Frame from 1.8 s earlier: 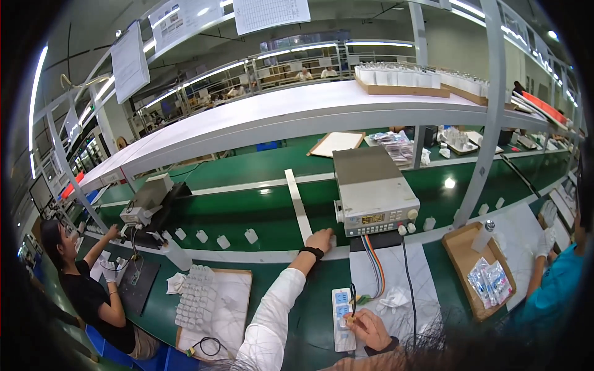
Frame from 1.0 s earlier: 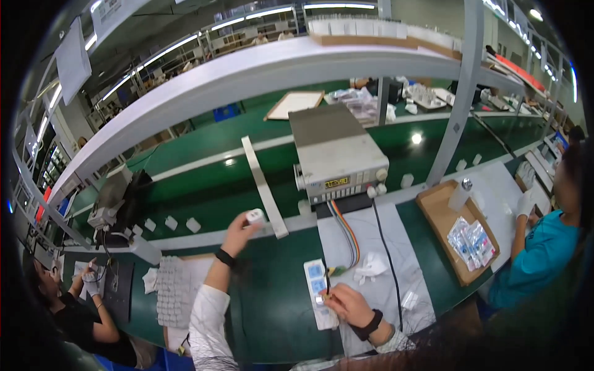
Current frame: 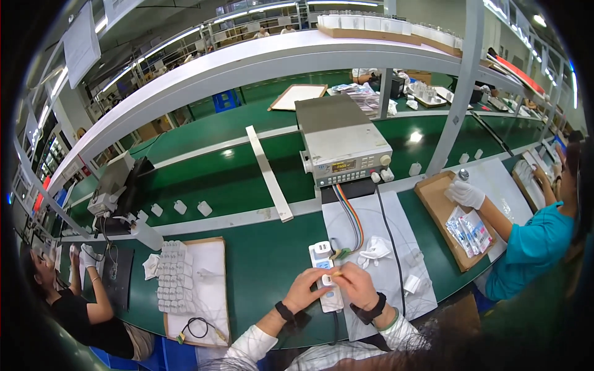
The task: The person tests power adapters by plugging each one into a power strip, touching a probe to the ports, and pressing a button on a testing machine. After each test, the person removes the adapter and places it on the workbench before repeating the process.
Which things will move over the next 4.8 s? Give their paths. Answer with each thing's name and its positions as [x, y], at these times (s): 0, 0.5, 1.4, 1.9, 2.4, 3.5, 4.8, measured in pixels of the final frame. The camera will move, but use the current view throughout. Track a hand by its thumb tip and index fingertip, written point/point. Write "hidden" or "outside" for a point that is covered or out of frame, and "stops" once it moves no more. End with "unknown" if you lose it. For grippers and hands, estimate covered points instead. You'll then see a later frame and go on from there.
black test cable with yellow probe: [336, 274] [330, 241] [330, 245] [321, 245] [322, 242] [337, 277] [333, 283]
white USB power adapter: [328, 280] [333, 280] [308, 192] [308, 192] [308, 192] hidden hidden
white USB power adapter: [322, 249] [322, 249] [322, 249] [322, 249] [322, 249] [323, 247] [312, 190]
white USB power adapter: [204, 209] [204, 209] [204, 209] [239, 205] [331, 274] [327, 281] [327, 281]
white USB power adapter: [180, 207] [180, 207] [180, 207] [180, 207] [180, 207] [180, 207] [240, 198]
left hand: [329, 290]/[330, 271] [332, 290]/[333, 273] [271, 192]/[271, 188] [236, 215]/[228, 201] [328, 285]/[325, 270] [324, 259]/[321, 240] [239, 207]/[235, 200]
right hand: [336, 279]/[335, 271] [329, 246]/[327, 240] [328, 252]/[326, 243] [321, 252]/[318, 242] [322, 248]/[320, 239] [334, 283]/[333, 276] [331, 288]/[328, 280]

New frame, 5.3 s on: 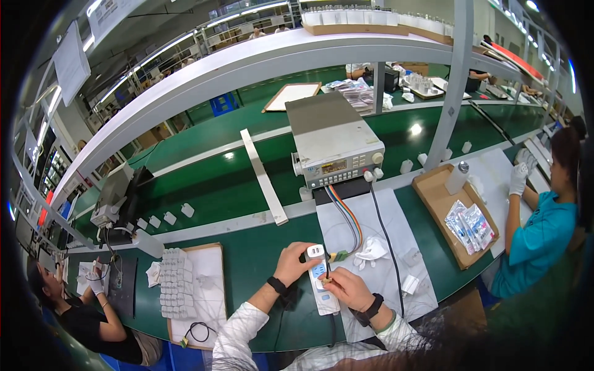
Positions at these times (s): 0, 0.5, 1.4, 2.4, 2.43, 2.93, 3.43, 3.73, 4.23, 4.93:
black test cable with yellow probe: [326, 280] [329, 278] [324, 243] [319, 253] [321, 252] [315, 245] [319, 241] [318, 246] [336, 269] [329, 279]
white USB power adapter: [321, 284] [322, 282] [282, 222] [301, 191] [301, 191] [301, 191] [301, 191] hidden hidden hidden
white USB power adapter: [316, 251] [312, 252] [312, 252] [312, 252] [312, 252] [312, 252] [312, 252] [312, 252] [317, 249] [282, 210]
white USB power adapter: [187, 210] [187, 210] [187, 210] [191, 213] [194, 212] [309, 275] [325, 279] stops
left hand: [316, 259]/[314, 243] [324, 291]/[323, 274] [291, 233]/[284, 214] [203, 216]/[202, 209] [205, 215]/[204, 207] [314, 287]/[310, 271] [326, 291]/[326, 271] [317, 257]/[313, 239] [324, 260]/[321, 245] [292, 223]/[287, 205]
right hand: [326, 286]/[323, 277] [330, 283]/[329, 275] [322, 249]/[320, 242] [319, 259]/[318, 251] [320, 259]/[318, 251] [316, 252]/[315, 244] [319, 248]/[318, 239] [318, 252]/[319, 243] [334, 272]/[332, 269] [328, 282]/[327, 274]

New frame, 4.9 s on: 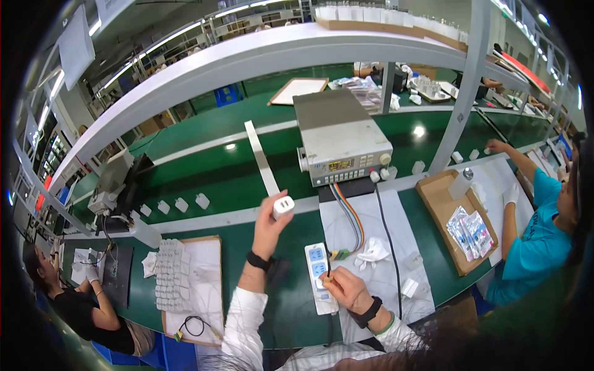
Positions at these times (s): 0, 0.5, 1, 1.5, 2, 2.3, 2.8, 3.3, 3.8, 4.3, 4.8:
black test cable with yellow probe: [328, 278] [330, 280] [327, 285] [323, 280] [326, 278] [335, 277] [324, 243] [325, 243] [317, 248] [322, 249] [316, 242]
white USB power adapter: [283, 206] [307, 186] [307, 186] [307, 186] [307, 186] hidden hidden hidden hidden hidden hidden
white USB power adapter: [321, 284] [321, 284] [321, 284] [321, 284] [321, 284] [322, 282] [324, 281] [282, 222] [296, 187] [306, 185] [306, 185]
white USB power adapter: [202, 200] [202, 200] [259, 224] [310, 242] [314, 251] stops
white USB power adapter: [181, 205] [181, 205] [181, 205] [181, 205] [181, 205] [181, 205] [181, 205] [181, 205] [181, 205] [223, 192] [313, 274]
left hand: [292, 219]/[288, 200] [291, 193]/[290, 181] [207, 201]/[205, 201] [308, 251]/[307, 237] [314, 268]/[309, 251] [326, 292]/[327, 273] [329, 293]/[332, 274] [292, 238]/[286, 216] [290, 186]/[289, 179] [215, 200]/[212, 194] [314, 286]/[310, 270]
right hand: [326, 281]/[326, 274] [324, 288]/[323, 279] [324, 292]/[324, 283] [322, 287]/[322, 278] [325, 284]/[326, 276] [330, 280]/[330, 274] [323, 248]/[321, 242] [321, 249]/[319, 241] [317, 255]/[315, 246] [315, 256]/[315, 248] [315, 249]/[314, 240]

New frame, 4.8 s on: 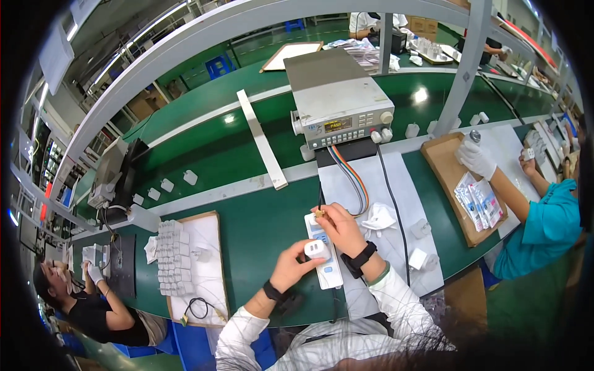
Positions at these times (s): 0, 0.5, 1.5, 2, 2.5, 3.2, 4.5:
black test cable with yellow probe: [319, 212] [319, 215] [339, 249] [329, 252] [335, 256] [335, 254] [338, 211]
white USB power adapter: [314, 222] [314, 222] [321, 218] [274, 160] [302, 151] stops
white USB power adapter: [315, 249] [335, 261] [328, 255] stops
white USB power adapter: [190, 177] [190, 177] [190, 177] [190, 177] [190, 177] [290, 186] [316, 223]
left hand: [319, 260]/[315, 242] [331, 264]/[328, 248] [323, 229]/[322, 212] [280, 170]/[274, 151] [263, 156]/[262, 146] [286, 198]/[286, 186] [332, 264]/[333, 246]
right hand: [319, 220]/[318, 210] [319, 221]/[319, 211] [337, 256]/[337, 250] [328, 260]/[327, 249] [332, 264]/[329, 254] [332, 262]/[329, 252] [336, 224]/[332, 216]

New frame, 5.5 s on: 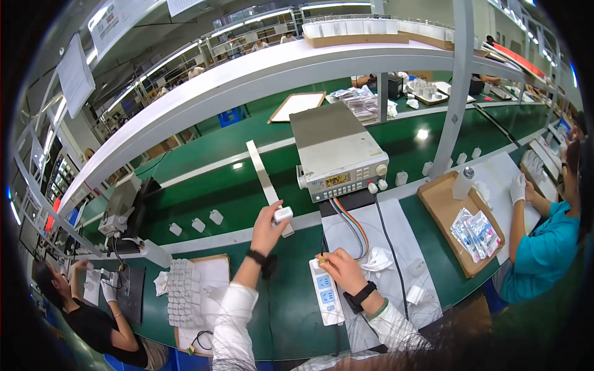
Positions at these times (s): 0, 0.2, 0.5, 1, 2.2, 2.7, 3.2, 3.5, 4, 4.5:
black test cable with yellow probe: [321, 258] [320, 259] [330, 262] [322, 263] [323, 256] [341, 246] [339, 289] [340, 291] [338, 296] [329, 296]
white USB power adapter: [283, 214] [294, 207] [304, 203] [304, 203] [304, 203] hidden hidden hidden hidden hidden
white USB power adapter: [317, 266] [317, 266] [317, 266] [317, 266] [319, 263] [321, 263] [318, 263] [287, 221] [304, 204] [304, 204]
white USB power adapter: [216, 216] [216, 216] [216, 216] [239, 212] [327, 294] stops
white USB power adapter: [198, 224] [198, 224] [198, 224] [198, 224] [198, 224] [198, 224] [198, 224] [198, 224] [198, 224] [239, 213]
left hand: [288, 224]/[282, 207] [295, 214]/[291, 200] [273, 209]/[273, 202] [241, 221]/[238, 213] [320, 274]/[315, 260] [328, 273]/[326, 258] [326, 273]/[324, 257] [298, 234]/[291, 216] [285, 205]/[285, 198] [245, 221]/[242, 216]
right hand: [323, 265]/[323, 256] [321, 267]/[321, 257] [328, 268]/[327, 259] [323, 270]/[323, 260] [323, 262]/[324, 254] [340, 254]/[334, 251] [336, 294]/[336, 288] [335, 298]/[333, 290] [334, 301]/[331, 292] [330, 303]/[326, 294]

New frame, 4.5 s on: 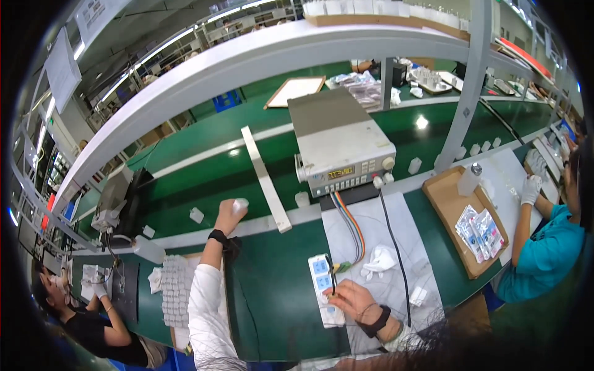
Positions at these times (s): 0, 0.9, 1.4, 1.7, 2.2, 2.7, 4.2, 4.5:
black test cable with yellow probe: [332, 294] [338, 289] [353, 288] [337, 251] [334, 256] [330, 257] stops
white USB power adapter: [327, 297] [327, 297] [333, 295] [334, 294] [334, 294] [286, 206] [324, 201] [324, 201]
white USB power adapter: [239, 206] [324, 264] stops
white USB power adapter: [196, 215] [196, 215] [196, 215] [196, 215] [196, 215] [196, 215] [330, 292] [334, 291]
left hand: [246, 211]/[244, 205] [324, 282]/[320, 266] [339, 300]/[337, 284] [341, 301]/[343, 284] [340, 302]/[343, 285] [288, 214]/[284, 196] [330, 298]/[327, 280] [319, 286]/[315, 267]
right hand: [333, 301]/[330, 292] [336, 296]/[333, 286] [347, 288]/[344, 282] [338, 255]/[333, 250] [335, 259]/[331, 253] [328, 260]/[325, 252] stops

